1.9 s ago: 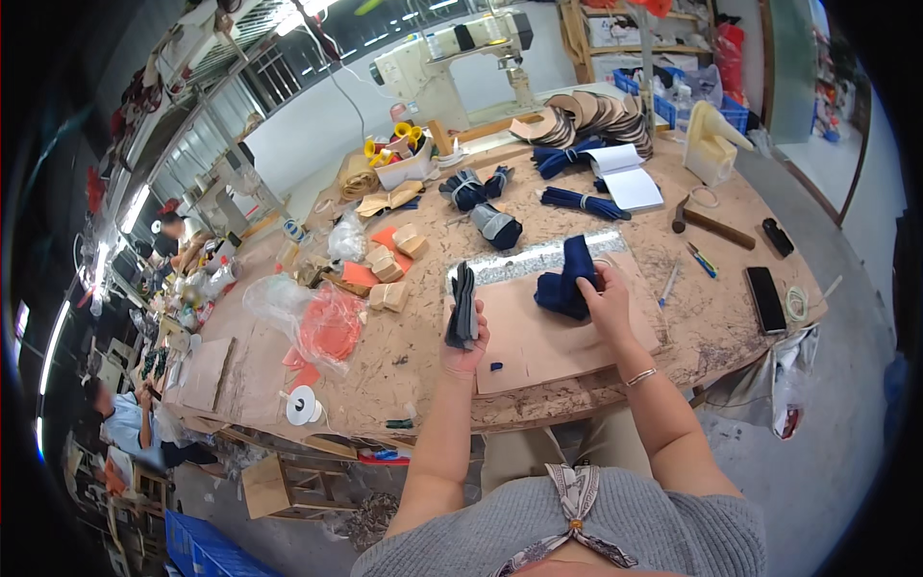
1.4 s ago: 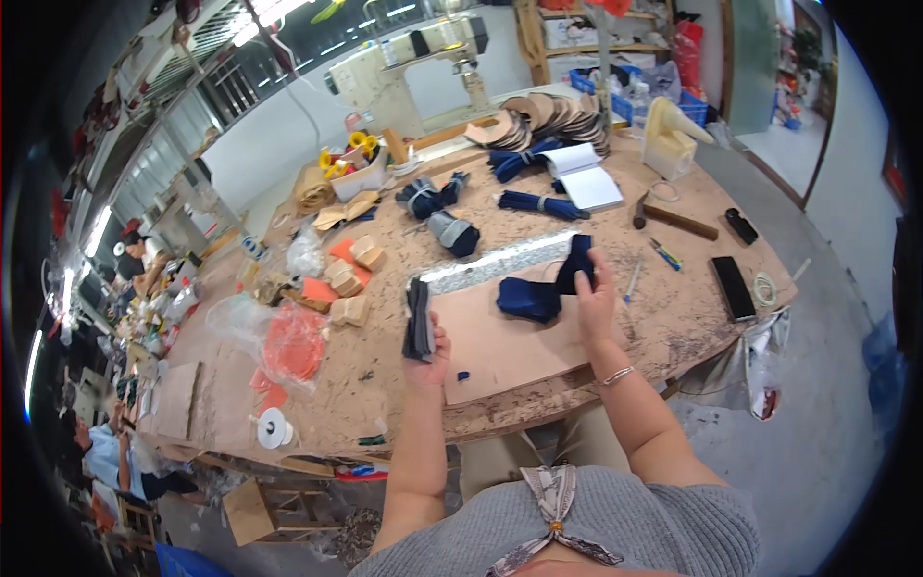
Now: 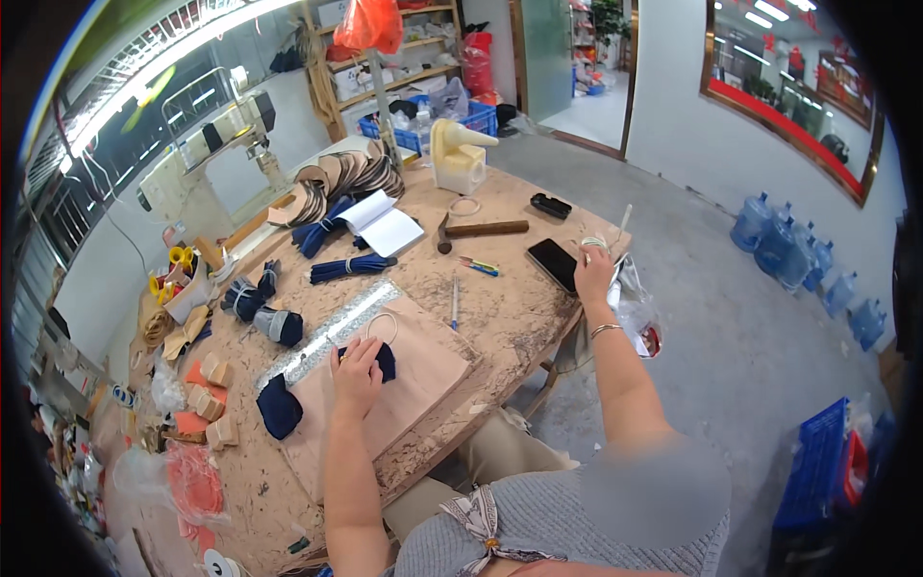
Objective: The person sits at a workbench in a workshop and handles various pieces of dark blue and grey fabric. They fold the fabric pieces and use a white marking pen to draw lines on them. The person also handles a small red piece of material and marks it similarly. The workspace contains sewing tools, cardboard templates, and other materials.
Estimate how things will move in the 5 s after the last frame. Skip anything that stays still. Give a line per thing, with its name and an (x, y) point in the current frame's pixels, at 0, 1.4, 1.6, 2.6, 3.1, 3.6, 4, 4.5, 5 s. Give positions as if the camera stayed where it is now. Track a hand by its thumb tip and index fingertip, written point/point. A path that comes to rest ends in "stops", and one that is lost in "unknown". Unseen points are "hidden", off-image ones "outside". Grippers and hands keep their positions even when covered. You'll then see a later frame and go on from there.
left hand: (381, 366)/(377, 340) (415, 364)/(384, 336) (417, 361)/(389, 336) (426, 369)/(402, 338) (425, 370)/(402, 339) (421, 367)/(393, 331) (300, 451)/(269, 445) (297, 445)/(295, 446) (294, 439)/(287, 435)
right hand: (583, 255)/(583, 250) (627, 248)/(633, 238) (503, 238)/(501, 225) (354, 302)/(360, 302) (339, 264)/(342, 265) (411, 294)/(420, 295) (459, 342)/(456, 319) (458, 344)/(454, 326) (459, 340)/(456, 331)

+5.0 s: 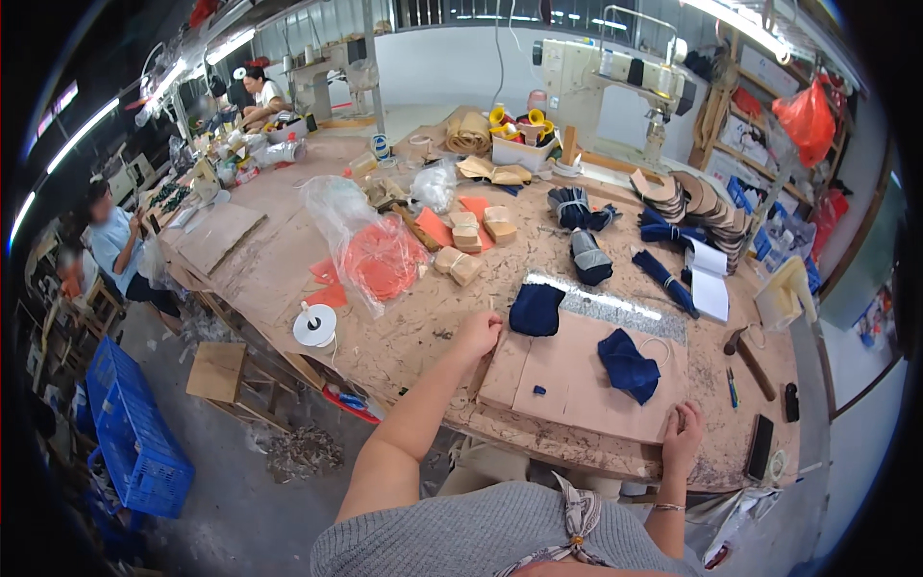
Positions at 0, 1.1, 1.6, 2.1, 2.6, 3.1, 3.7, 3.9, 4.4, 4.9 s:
small stack of navy fabric pieces: (535, 309) (535, 309) (535, 309) (535, 309) (535, 309) (535, 309) (536, 292) (524, 276) (551, 297) (550, 301)
wide stack of navy fabric pieces: (627, 364) (627, 364) (627, 364) (627, 364) (627, 364) (617, 355) (647, 333) (654, 333) (646, 336) (643, 340)
flat red pattern template: (326, 286) (326, 286) (318, 283) (323, 287) (319, 291) (400, 266) (466, 321) stops
left hand: (499, 331)/(496, 322) (343, 252)/(324, 264) (324, 278)/(315, 281) (321, 300)/(310, 301) (316, 301)/(306, 301) (399, 270)/(384, 259) (532, 320)/(528, 289) (518, 291)/(518, 273) (540, 311)/(541, 292) (532, 297)/(534, 291)
right hand: (675, 416)/(680, 409) (621, 426)/(618, 418) (601, 424)/(605, 410) (608, 421)/(612, 408) (607, 421)/(610, 408) (624, 387)/(627, 359) (657, 354)/(655, 341) stops

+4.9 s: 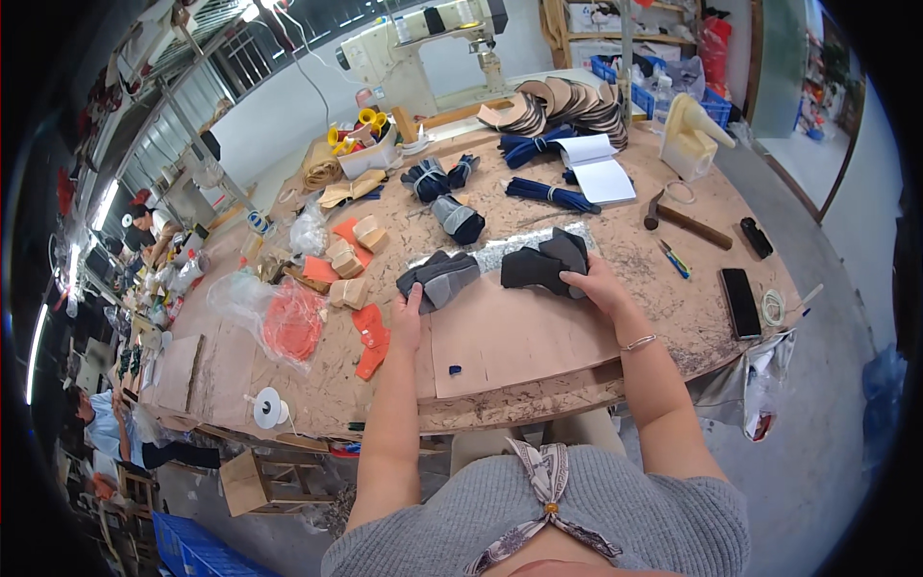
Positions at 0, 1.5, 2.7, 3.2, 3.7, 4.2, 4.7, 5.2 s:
small stack of navy fabric pieces: (438, 278) (435, 286) (422, 278) (422, 278) (422, 278) (422, 278) (429, 261) (418, 277)
stack of grey-backed navy fabric pieces: hidden (475, 308) (465, 279) (458, 290) stops
wide stack of navy fabric pieces: (545, 265) (546, 265) (531, 296) (538, 295) (538, 295) (543, 298) (526, 298) (524, 290)
left hand: (420, 285)/(423, 277) (412, 285)/(419, 279) (482, 314)/(474, 289) (547, 352)/(541, 345) (545, 352)/(537, 349) (498, 295)/(490, 286) (430, 266)/(427, 256) (463, 325)/(457, 299)
right hand: (563, 278)/(563, 259) (566, 279)/(565, 259) (555, 322)/(546, 272) (589, 223)/(585, 210) (497, 235)/(503, 225) (573, 318)/(575, 283) (558, 322)/(557, 295) (564, 342)/(561, 325)

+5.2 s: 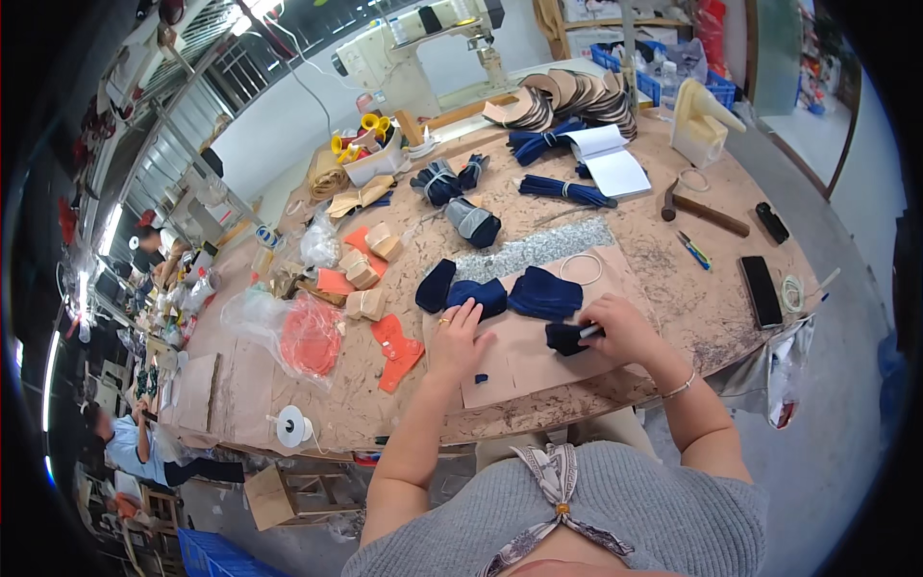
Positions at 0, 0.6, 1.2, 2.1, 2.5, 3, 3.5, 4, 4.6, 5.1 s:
small stack of navy fabric pieces: (434, 286) (434, 286) (434, 286) (435, 281) (489, 337) (492, 350) stops
stack of grey-backed navy fabric pieces: (477, 297) (477, 297) (477, 297) (477, 297) (477, 297) (486, 285) (473, 280) (458, 276) (472, 273) (444, 272)
wide stack of navy fabric pieces: (545, 293) (545, 293) (545, 293) (545, 293) (532, 289) (558, 258) (556, 280) stops
stack of curved navy fabric pieces: (565, 338) (583, 344) (587, 338) (590, 332) (584, 335) (584, 335) (584, 335) (584, 335) (584, 335) (591, 342)
white marking pen: (590, 330) (610, 372) (616, 330) (614, 337) (540, 291) (534, 284) (527, 278) (494, 252) (516, 251) (619, 352)
left hand: (486, 331)/(478, 305) (556, 365)/(563, 321) (500, 303)/(488, 280) (432, 300)/(422, 285) (473, 341)/(477, 320) (480, 302)/(474, 284) (443, 269)/(446, 262) (415, 266)/(415, 257) (470, 287)/(458, 264) (581, 356)/(584, 313)
right hand: (590, 343)/(586, 326) (603, 355)/(599, 343) (600, 330)/(606, 307) (606, 323)/(615, 305) (540, 322)/(550, 281) (560, 257)/(562, 253) (521, 301)/(519, 272) (490, 280)/(494, 274) (519, 286)/(524, 260) (617, 352)/(610, 328)

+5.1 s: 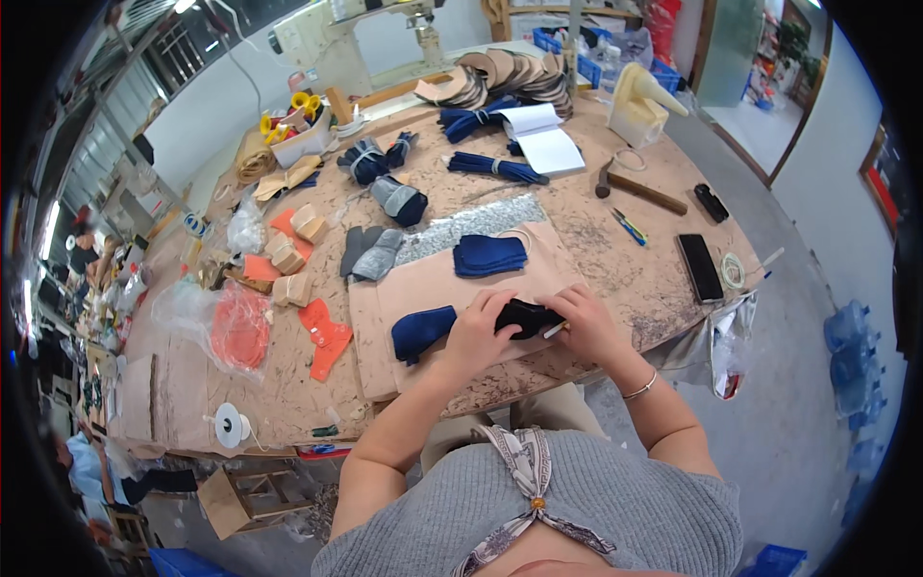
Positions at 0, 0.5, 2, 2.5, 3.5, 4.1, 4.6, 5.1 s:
stack of curved navy fabric pieces: (525, 319) (527, 310) (513, 309) (498, 317) (493, 307) (486, 313) stops
white marking pen: (555, 329) (569, 359) (575, 302) (537, 333) (584, 306) (543, 365) (545, 384) (525, 389)
left hand: (515, 334)/(517, 289) (502, 346)/(511, 330) (528, 316)/(511, 292) (495, 316)/(489, 302) (489, 317)/(459, 286) (534, 395)/(533, 380) (532, 409)/(534, 402) (510, 416)/(513, 413)
right hand: (553, 328)/(544, 305) (563, 342)/(558, 329) (566, 287)/(563, 281) (530, 319)/(531, 307) (572, 309)/(575, 301) (542, 368)/(572, 319) (544, 383)/(545, 383) (534, 372)/(532, 378)

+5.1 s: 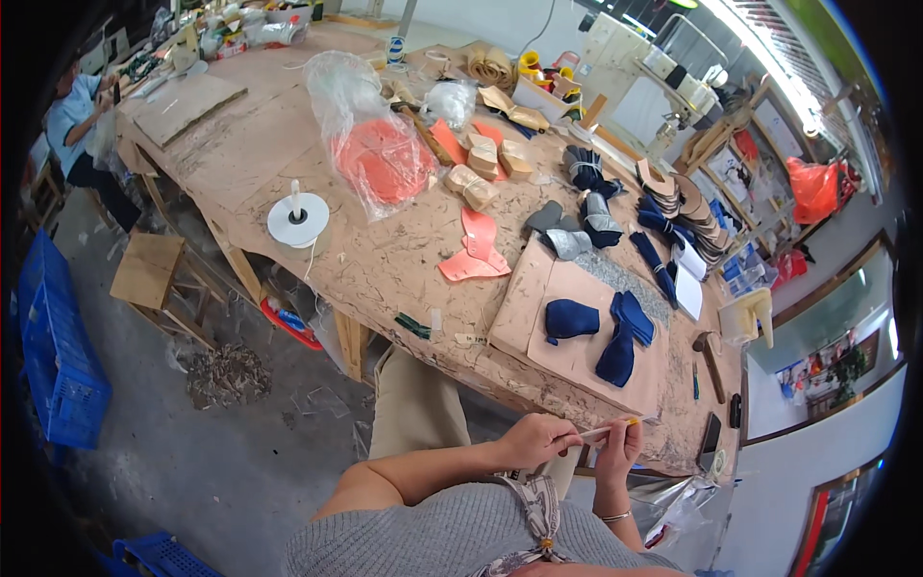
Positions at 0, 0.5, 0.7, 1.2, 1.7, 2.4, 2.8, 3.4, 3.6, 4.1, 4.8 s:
white marking pen: (603, 428) (660, 393) (654, 395) (649, 396) (639, 390) stops
flat red pattern template: (476, 248) (476, 248) (513, 257) (723, 335) stops
tied grey and navy fabric bundle: (600, 219) (600, 219) (600, 219) (600, 219) (600, 219) (616, 181) (602, 224) (604, 245) (611, 255) (607, 261) (616, 272)
left hand: (577, 441)/(574, 440) (477, 308)/(480, 296) (499, 302)/(508, 287) (599, 379)/(611, 365) (607, 272)/(613, 254) (604, 183)/(607, 165) (571, 257)/(570, 212) (568, 295)/(567, 232) (571, 306)/(581, 246) (553, 292)/(571, 249) (567, 292)/(589, 262)
right hand: (618, 420)/(611, 423) (668, 396)/(665, 392) (663, 393)/(653, 388) (648, 396)/(645, 388) (628, 396)/(639, 381) stops

